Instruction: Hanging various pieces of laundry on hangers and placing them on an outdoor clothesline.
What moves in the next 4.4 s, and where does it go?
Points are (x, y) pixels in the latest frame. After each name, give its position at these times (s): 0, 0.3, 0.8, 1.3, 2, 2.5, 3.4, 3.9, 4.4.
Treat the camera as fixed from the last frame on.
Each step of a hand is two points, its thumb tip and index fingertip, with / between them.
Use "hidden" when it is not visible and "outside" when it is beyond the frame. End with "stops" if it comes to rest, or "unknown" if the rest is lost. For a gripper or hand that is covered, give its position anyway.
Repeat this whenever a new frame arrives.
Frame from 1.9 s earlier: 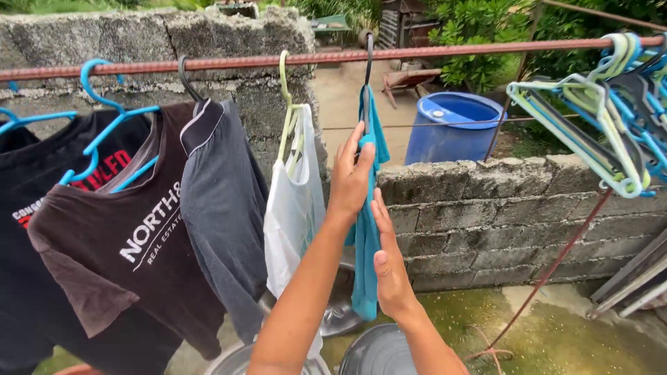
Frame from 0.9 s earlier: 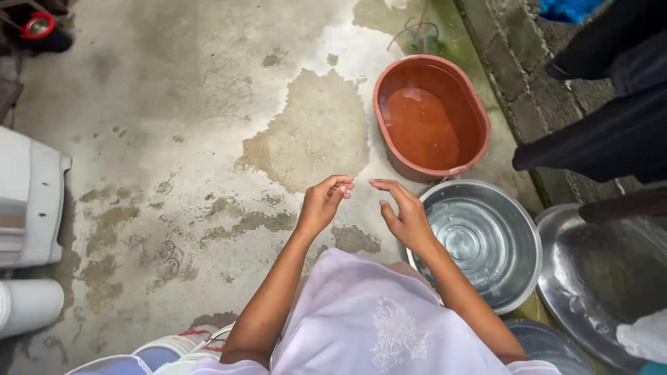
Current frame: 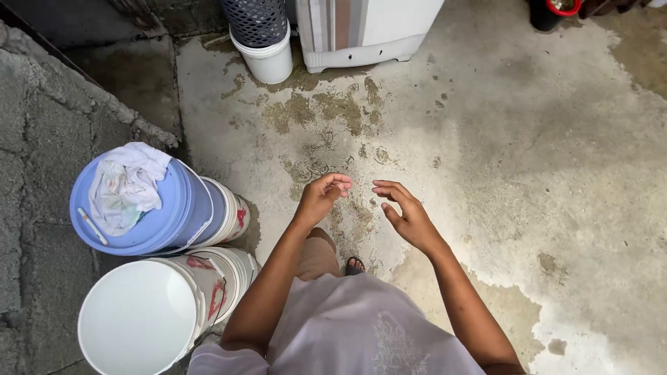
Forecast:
left hand: (341, 186)/(349, 180) (294, 100)/(300, 97) outside outside outside outside outside outside outside
right hand: (381, 206)/(372, 190) (341, 100)/(331, 88) outside outside outside outside outside outside outside

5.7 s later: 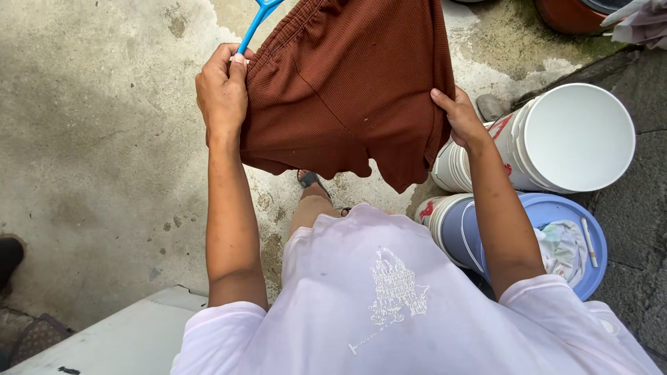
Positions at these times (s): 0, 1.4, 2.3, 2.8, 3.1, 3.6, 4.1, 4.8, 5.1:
brown shorts: (349, 94) outside outside outside outside outside hidden hidden hidden
blue plastic hanger: (261, 12) outside hidden hidden hidden hidden hidden hidden hidden
left hand: (238, 55)/(249, 56) outside unknown
right hand: (434, 91)/(427, 83) outside unknown

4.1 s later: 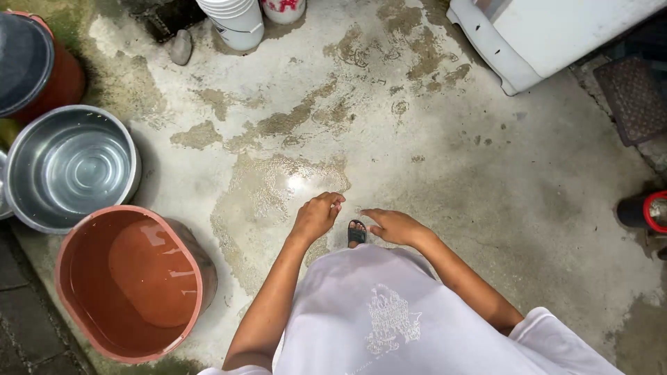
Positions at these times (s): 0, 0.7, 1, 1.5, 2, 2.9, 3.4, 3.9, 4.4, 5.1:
left hand: (339, 207)/(342, 200) outside outside outside outside outside outside outside outside outside
right hand: (371, 227)/(365, 210) (434, 22)/(435, 14) outside outside outside outside outside outside outside outside

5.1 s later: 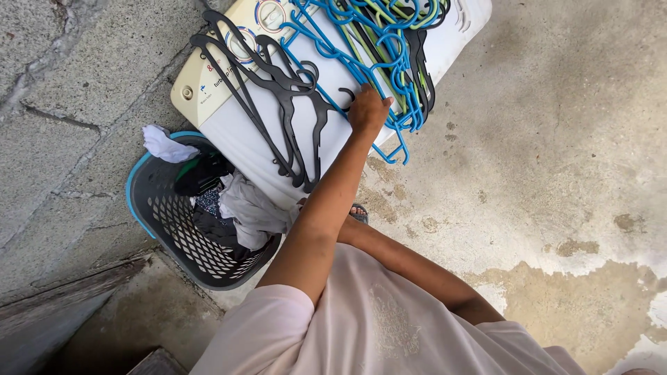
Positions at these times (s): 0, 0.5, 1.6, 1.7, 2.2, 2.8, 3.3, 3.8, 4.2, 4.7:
small white shirt: hidden hidden (82, 263) (59, 306) outside outside outside outside outside outside
blue plastic hanger: (349, 73) (310, 67) (27, 248) outside outside outside outside outside outside outside
left hand: (392, 100)/(369, 94) (290, 90)/(285, 79) (147, 271)/(99, 255) (104, 287)/(72, 277) outside/(172, 355) outside outside outside outside outside
right hand: (305, 229)/(301, 213) (294, 230)/(274, 218) unknown

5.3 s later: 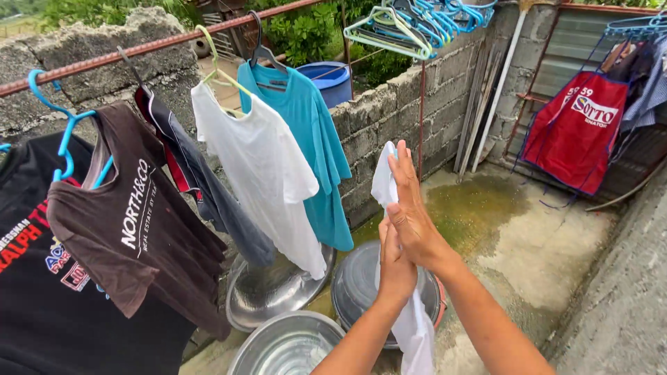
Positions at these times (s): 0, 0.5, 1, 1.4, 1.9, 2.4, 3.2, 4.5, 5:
small white shirt: (406, 281) (396, 91) (367, 100) (332, 62) (332, 62) hidden hidden hidden hidden
blue plastic hanger: (369, 160) outside (312, 9) (326, 25) hidden hidden hidden hidden hidden
left hand: (413, 233)/(405, 209) (345, 42)/(337, 38) (320, 40)/(315, 42) (353, 105)/(331, 89) outside outside unknown
right hand: (393, 204)/(393, 154) (344, 33)/outside (344, 11)/outside (346, 100)/(335, 74) outside outside unknown

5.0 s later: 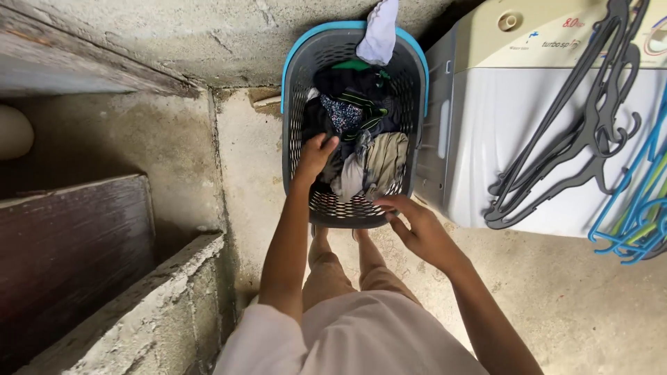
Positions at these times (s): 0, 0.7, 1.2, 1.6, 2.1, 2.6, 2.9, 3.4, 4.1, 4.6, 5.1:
dark gray shorts: (318, 135) (431, 287) outside outside (567, 364) outside outside outside outside outside outside
blue plastic hanger: (631, 172) (631, 172) (631, 172) (631, 172) (655, 150) outside outside outside outside outside outside
left hand: (338, 137)/(330, 144) (281, 180)/(273, 158) outside (615, 295)/(617, 275) (644, 179)/(646, 157) outside outside outside outside outside outside
right hand: (386, 218)/(376, 200) outside outside outside outside/(577, 360) outside outside outside outside outside outside

